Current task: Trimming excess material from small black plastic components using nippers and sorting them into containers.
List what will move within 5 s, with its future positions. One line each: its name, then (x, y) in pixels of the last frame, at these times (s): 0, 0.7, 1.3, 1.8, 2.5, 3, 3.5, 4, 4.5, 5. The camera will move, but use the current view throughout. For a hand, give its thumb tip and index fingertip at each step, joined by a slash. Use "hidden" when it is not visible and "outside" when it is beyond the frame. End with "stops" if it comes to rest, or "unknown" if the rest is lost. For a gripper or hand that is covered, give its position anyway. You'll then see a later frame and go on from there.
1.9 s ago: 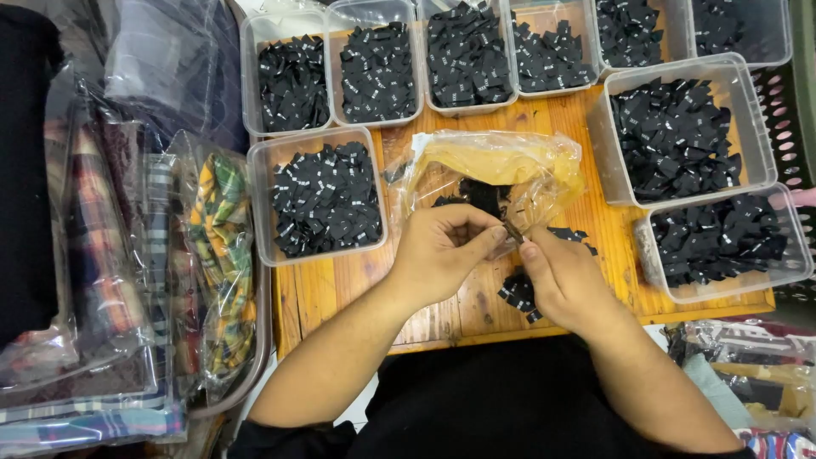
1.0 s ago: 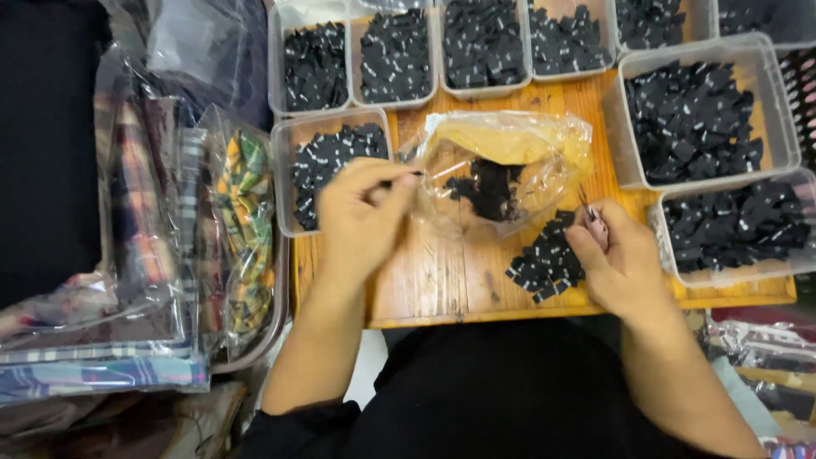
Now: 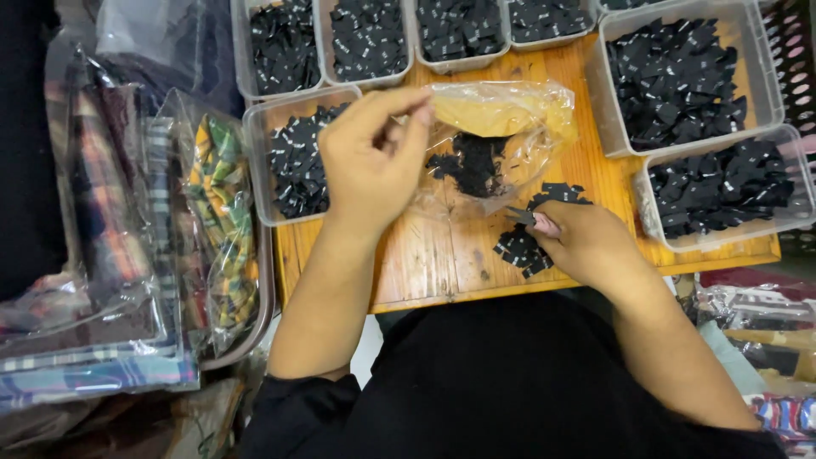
pink-handled thread nippers: (537, 222) (562, 195) (571, 194) (565, 194) (523, 197) (519, 193) (517, 192) (513, 192) (510, 191) (502, 191)
small black piece with white marking: hidden (519, 208) (517, 198) (507, 182) (506, 176) (500, 171) (500, 175) (496, 174) (493, 175) (487, 181)
left hand: (434, 108)/(436, 97) (515, 206)/(523, 189) (508, 198)/(509, 188) (502, 184)/(506, 175) (498, 176)/(504, 174) (492, 171)/(498, 169) (493, 173)/(496, 171) (494, 173)/(497, 172) (492, 176)/(495, 178) (480, 179)/(483, 182)
right hand: (536, 229)/(533, 221) (519, 213)/(520, 210) (527, 206)/(526, 193) (532, 194)/(523, 177) (529, 192)/(516, 212) (525, 191)/(514, 208) (523, 191)/(510, 205) (517, 192)/(506, 207) (514, 190)/(506, 211) (508, 187)/(510, 221)

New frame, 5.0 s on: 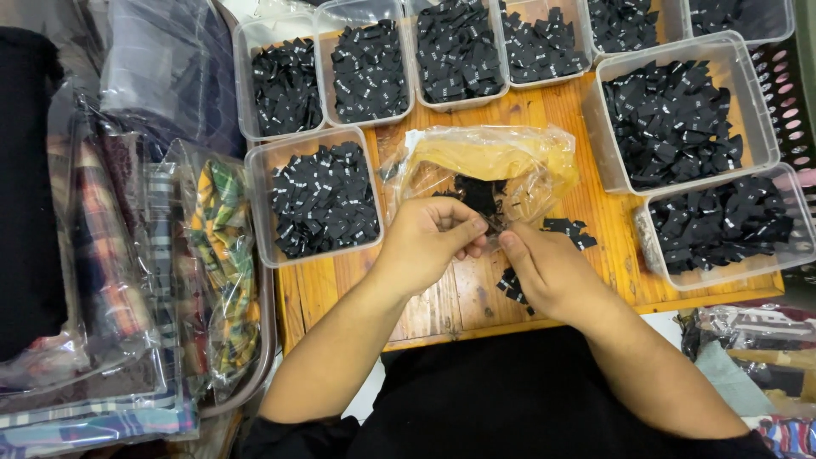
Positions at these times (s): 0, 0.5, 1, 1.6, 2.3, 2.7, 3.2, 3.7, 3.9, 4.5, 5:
pink-handled thread nippers: (504, 232) (515, 225) (563, 228) (558, 232) (563, 238) (581, 230) (588, 227) (619, 233) (636, 238) (581, 261) (518, 280)
small black piece with white marking: (488, 224) (490, 220) (488, 211) (500, 217) (512, 228) (520, 229) (521, 231) (471, 216) (389, 214) hidden hidden
left hand: (482, 223)/(485, 225) (481, 220)/(488, 218) (478, 210)/(493, 202) (495, 216)/(496, 205) (506, 234)/(505, 224) (505, 237)/(516, 240) (500, 230)/(512, 210) (471, 220)/(466, 198) (385, 220)/(380, 204) (317, 232)/(317, 220) (323, 254)/(320, 252)
right hand: (510, 230)/(512, 261) (529, 219)/(525, 260) (520, 232)/(528, 223) (514, 233)/(515, 221) (524, 230)/(523, 214) (540, 238)/(532, 224) (540, 228)/(538, 218) (578, 218)/(589, 193) (598, 222)/(608, 208) (560, 259)/(561, 246) (523, 286)/(509, 266)

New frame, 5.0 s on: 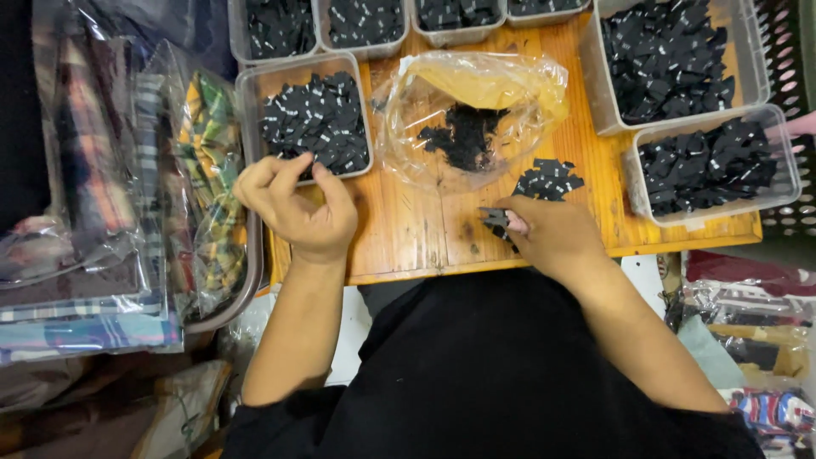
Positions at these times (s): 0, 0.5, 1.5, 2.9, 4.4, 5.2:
pink-handled thread nippers: (507, 221) (549, 209) (602, 199) (579, 171) (570, 183) (560, 190)
small black piece with white marking: hidden (522, 202) (539, 191) (521, 175) (515, 188) (506, 186)
left hand: (314, 165)/(311, 159) (333, 172)/(322, 195) (522, 193)/(524, 178) (514, 184)/(514, 156) (508, 183)/(508, 170) (503, 184)/(493, 159)
right hand: (513, 226)/(500, 208) (522, 207)/(523, 196) (552, 196)/(550, 182) (538, 181)/(537, 180) (533, 191)/(528, 182) (516, 199)/(518, 188)

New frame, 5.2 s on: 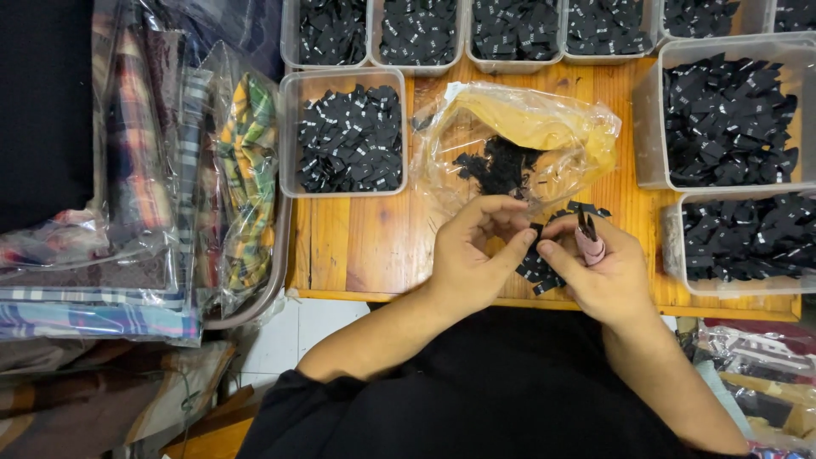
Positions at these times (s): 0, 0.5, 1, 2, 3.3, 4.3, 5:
pink-handled thread nippers: (589, 242) (588, 240) (587, 241) (593, 245) (604, 217) (548, 208) (545, 207)
small black piece with white marking: (534, 231) (352, 136) (367, 144) (405, 43) hidden hidden hidden
left hand: (532, 231)/(526, 205) (347, 143)/(354, 130) (363, 145)/(369, 148) (404, 50)/(408, 42) (535, 188)/(549, 160) (527, 179)/(507, 151) (528, 184)/(499, 156)
right hand: (542, 243)/(546, 232) (542, 240)/(546, 246) (541, 243)/(545, 246) (546, 246)/(548, 245) (562, 210)/(556, 203) (556, 210)/(538, 231) (553, 210)/(535, 228)

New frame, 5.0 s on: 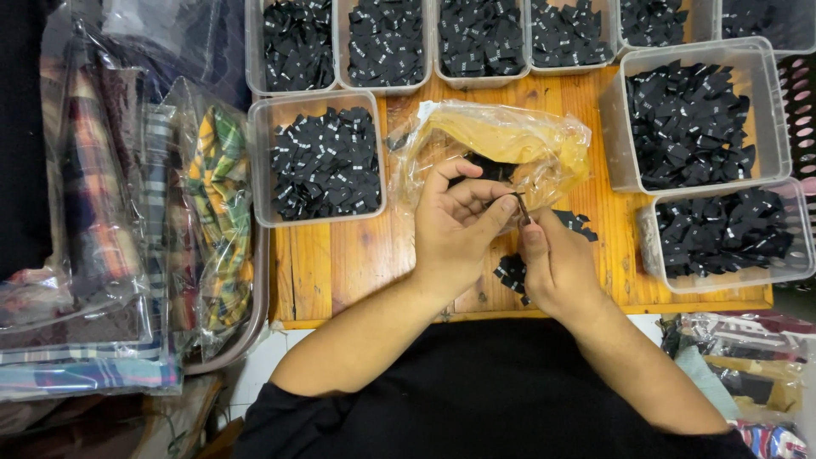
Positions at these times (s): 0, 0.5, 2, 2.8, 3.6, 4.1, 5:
pink-handled thread nippers: (527, 219) (525, 216) (524, 215) (519, 212) (568, 223) (614, 235) (731, 249)
small black piece with white marking: (515, 196) (514, 194) (517, 198) (509, 198) (526, 219) (565, 231) hidden
left hand: (509, 200)/(477, 173) (508, 196)/(475, 174) (510, 200)/(478, 177) (502, 199)/(478, 176) (529, 223)/(520, 196) (549, 233)/(544, 215) (492, 207)/(505, 196)
right hand: (535, 222)/(519, 240) (535, 216)/(518, 236) (538, 218)/(520, 242) (530, 215)/(516, 235) (522, 221)/(532, 208) (571, 225)/(562, 233) (714, 238)/(710, 244)

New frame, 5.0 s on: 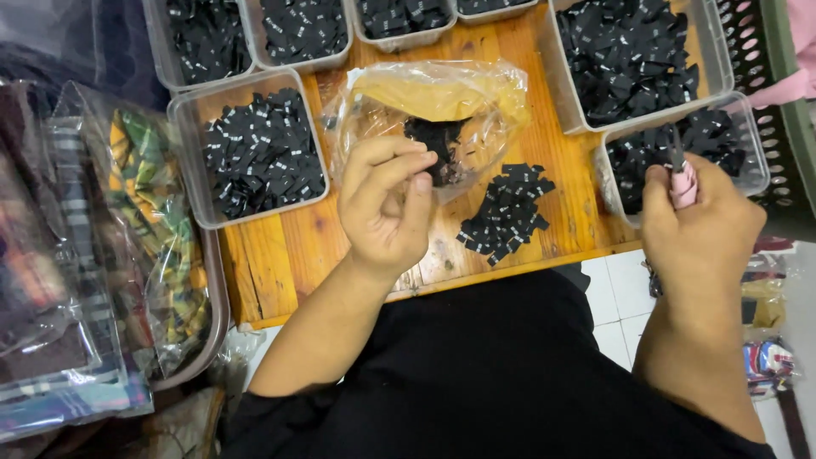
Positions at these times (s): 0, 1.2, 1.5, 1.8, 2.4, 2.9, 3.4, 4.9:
pink-handled thread nippers: (682, 179) (547, 183) (557, 181) (523, 176) (481, 168) (476, 169) (474, 167) (482, 166)
small black piece with white marking: hidden (518, 186) (503, 177) (467, 168) (449, 158) (446, 156) stops
left hand: (419, 172)/(431, 159) (427, 177)/(438, 166) (494, 194)/(486, 171) (462, 173)/(458, 153) (441, 163)/(444, 151) (438, 161)/(441, 149) (438, 160)/(441, 148) (433, 158)/(436, 144)
right hand: (664, 171)/(661, 177) (524, 195)/(529, 187) (514, 177)/(512, 167) (477, 162)/(470, 154) (487, 173)/(479, 187) (479, 175)/(476, 188) (482, 172)/(477, 191) (491, 173)/(476, 196)

